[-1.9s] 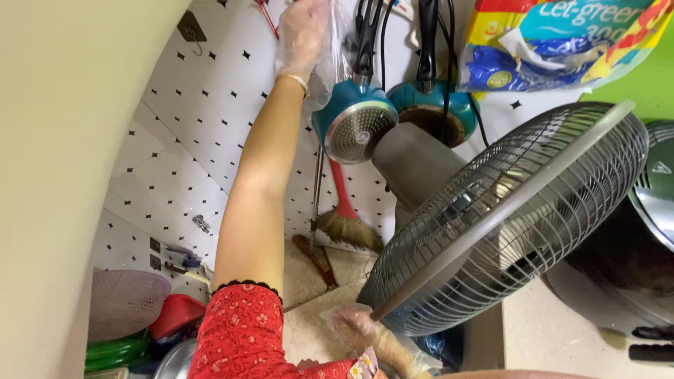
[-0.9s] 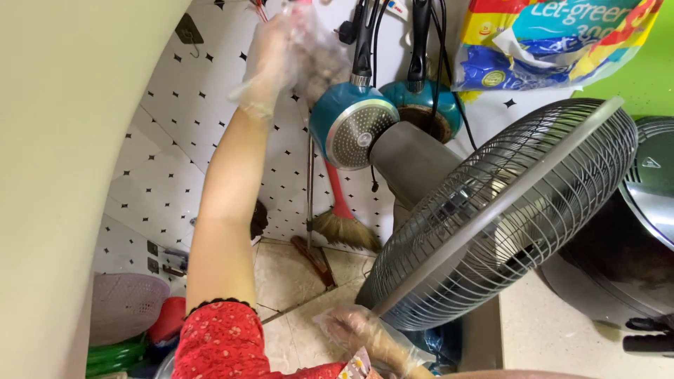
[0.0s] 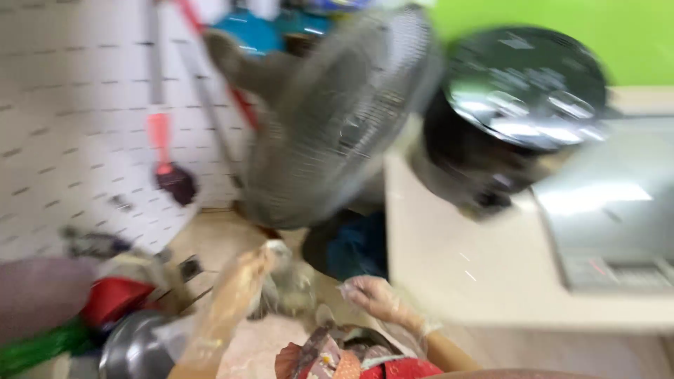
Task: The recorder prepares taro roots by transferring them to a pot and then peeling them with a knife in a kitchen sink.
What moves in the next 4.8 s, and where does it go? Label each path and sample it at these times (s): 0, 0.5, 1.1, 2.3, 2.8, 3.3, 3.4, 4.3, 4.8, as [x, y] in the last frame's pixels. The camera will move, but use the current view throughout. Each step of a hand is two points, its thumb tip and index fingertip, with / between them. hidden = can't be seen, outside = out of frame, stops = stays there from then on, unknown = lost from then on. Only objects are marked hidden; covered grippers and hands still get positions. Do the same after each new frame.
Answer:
clear plastic bag of taro roots: [289, 284] outside outside hidden [360, 292] outside outside outside outside
small teal saucepan with black handle: [244, 34] hidden hidden [236, 45] [217, 193] outside outside outside outside
left hand: [269, 259]/[274, 267] outside outside outside [216, 171]/[200, 165] [432, 371]/[425, 363] outside outside outside
right hand: [351, 295]/[347, 291] outside outside unknown

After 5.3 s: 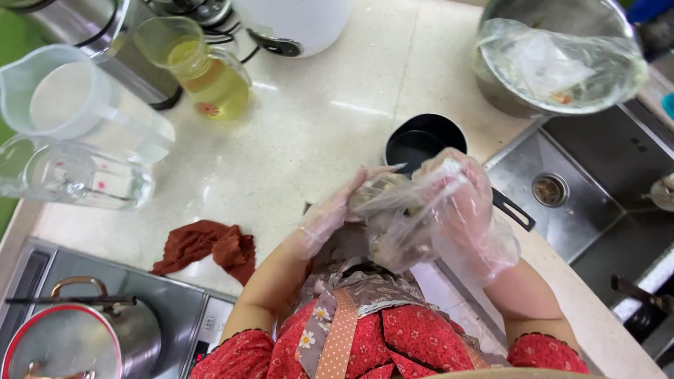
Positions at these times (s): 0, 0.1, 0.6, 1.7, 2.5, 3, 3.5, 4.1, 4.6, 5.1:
clear plastic bag of taro roots: [395, 219] [366, 194] [314, 127] [307, 131] stops
small jar with blue lid: hidden hidden hidden hidden hidden outside [388, 78] [377, 95] [386, 92] [386, 92]
left hand: [364, 165]/[387, 164] [316, 160]/[356, 164] [302, 148]/[274, 124] unknown
right hand: [451, 173]/[438, 177] [395, 140]/[389, 145] [316, 116]/[299, 102] unknown

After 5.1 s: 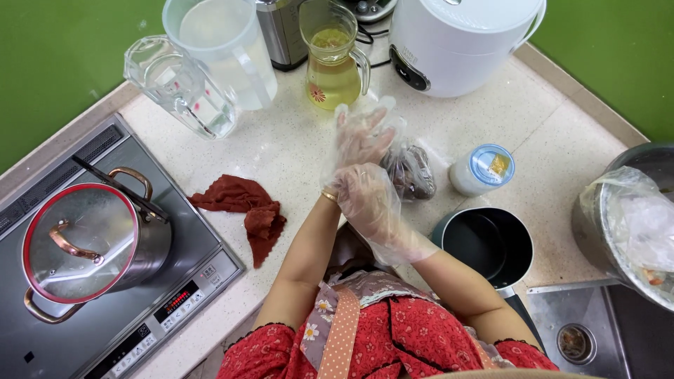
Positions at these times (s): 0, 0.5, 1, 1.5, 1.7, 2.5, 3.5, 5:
clear plastic bag of taro roots: [408, 171] [408, 171] [408, 171] [408, 171] [407, 167] [397, 179] [388, 184] [393, 192]
left hand: [392, 129]/[384, 99] [315, 116]/[338, 102] [329, 118]/[349, 108] [384, 128]/[374, 113] [407, 148]/[398, 157] [373, 193]/[371, 203] [357, 190]/[371, 185] [366, 209]/[378, 199]
right hand: [339, 184]/[341, 179] [343, 196]/[354, 179] [354, 206]/[346, 191] [355, 217]/[358, 221] [374, 196]/[378, 194] [441, 200]/[445, 202] [371, 196]/[371, 167] [371, 187]/[376, 174]

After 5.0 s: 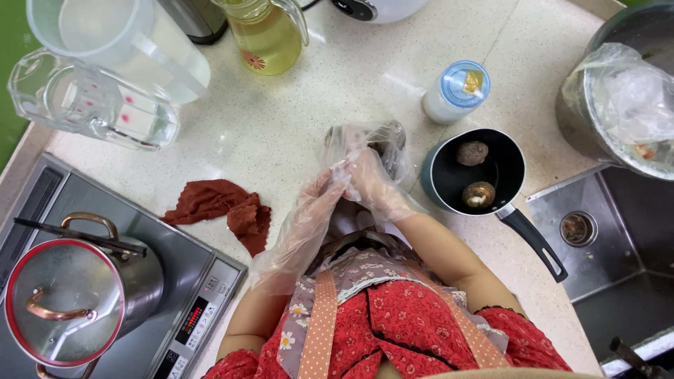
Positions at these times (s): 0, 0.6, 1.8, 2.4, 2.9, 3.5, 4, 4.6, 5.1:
clear plastic bag of taro roots: [369, 151] [388, 158] [379, 167] [365, 166] [369, 172] [341, 195] [314, 183] [299, 187] [226, 248]
pair of small brown taro roots: hidden hidden hidden [392, 158] [477, 186] hidden hidden hidden hidden
left hand: [344, 185]/[354, 168] [359, 172]/[360, 145] [362, 171]/[352, 135] [326, 178]/[320, 145] [340, 183]/[330, 147] [310, 223]/[303, 190] [296, 230]/[286, 194] [207, 280]/[182, 255] [201, 370]/[167, 356]
right hand: [344, 152]/[346, 135] [359, 166]/[365, 146] [366, 186]/[360, 165] [395, 142]/[393, 146] [457, 187]/[469, 170] [379, 160]/[386, 137] [379, 143]/[387, 118] [292, 160]/[292, 150] [224, 215]/[231, 202]

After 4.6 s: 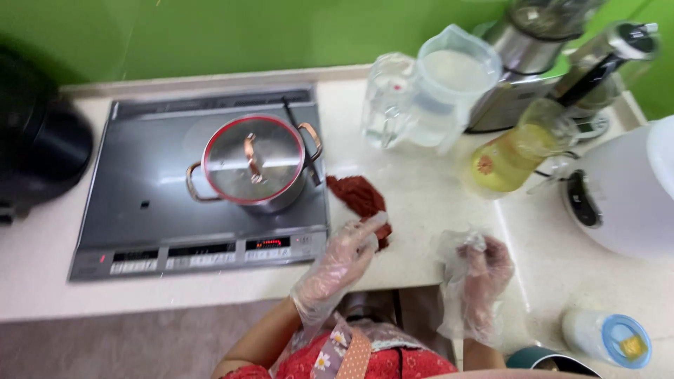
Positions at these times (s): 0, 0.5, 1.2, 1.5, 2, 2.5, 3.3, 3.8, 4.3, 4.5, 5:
clear plastic bag of taro roots: [463, 263] [420, 242] [414, 239] [413, 241] [414, 239] [411, 243] [416, 242] [419, 241] [454, 242] stops
left hand: [369, 245]/[380, 218] [249, 279]/[248, 247] [254, 288]/[256, 254] [254, 287]/[254, 253] [255, 284]/[253, 252] [252, 284]/[253, 255] [252, 282]/[255, 254] [256, 283]/[254, 256] [389, 228]/[406, 199] [446, 226]/[467, 193] [459, 224]/[471, 194]
right hand: [474, 244]/[480, 239] [421, 227]/[428, 225] [409, 223]/[417, 222] [407, 222]/[417, 219] [410, 227]/[419, 224] [407, 225]/[414, 224] [416, 228]/[423, 225] [422, 228]/[430, 226] [460, 247]/[495, 227] [403, 252]/[422, 216] [421, 229]/[423, 215]

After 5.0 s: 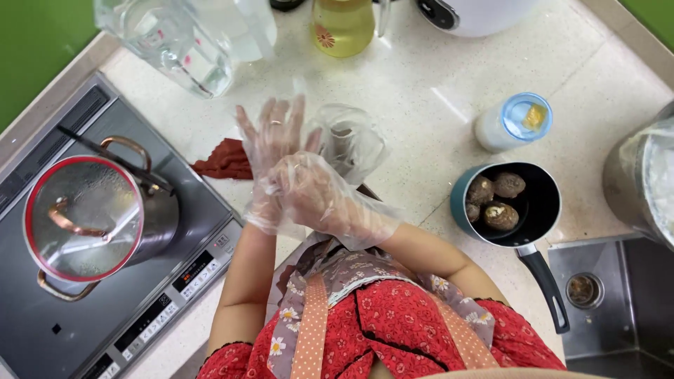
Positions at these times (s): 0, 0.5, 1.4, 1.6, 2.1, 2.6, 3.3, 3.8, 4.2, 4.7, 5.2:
clear plastic bag of taro roots: [345, 142] [345, 142] [352, 160] [347, 164] [269, 250] outside outside outside outside outside outside
left hand: [318, 132]/[304, 95] [360, 146]/[329, 115] [323, 159]/[310, 116] [314, 192]/[307, 186] [230, 356]/[216, 350] outside outside outside outside outside outside
right hand: [273, 176]/[263, 163] [382, 166]/[435, 136] [353, 138]/[360, 138] [353, 128]/[362, 128] [234, 277]/[243, 260] outside outside outside outside outside outside

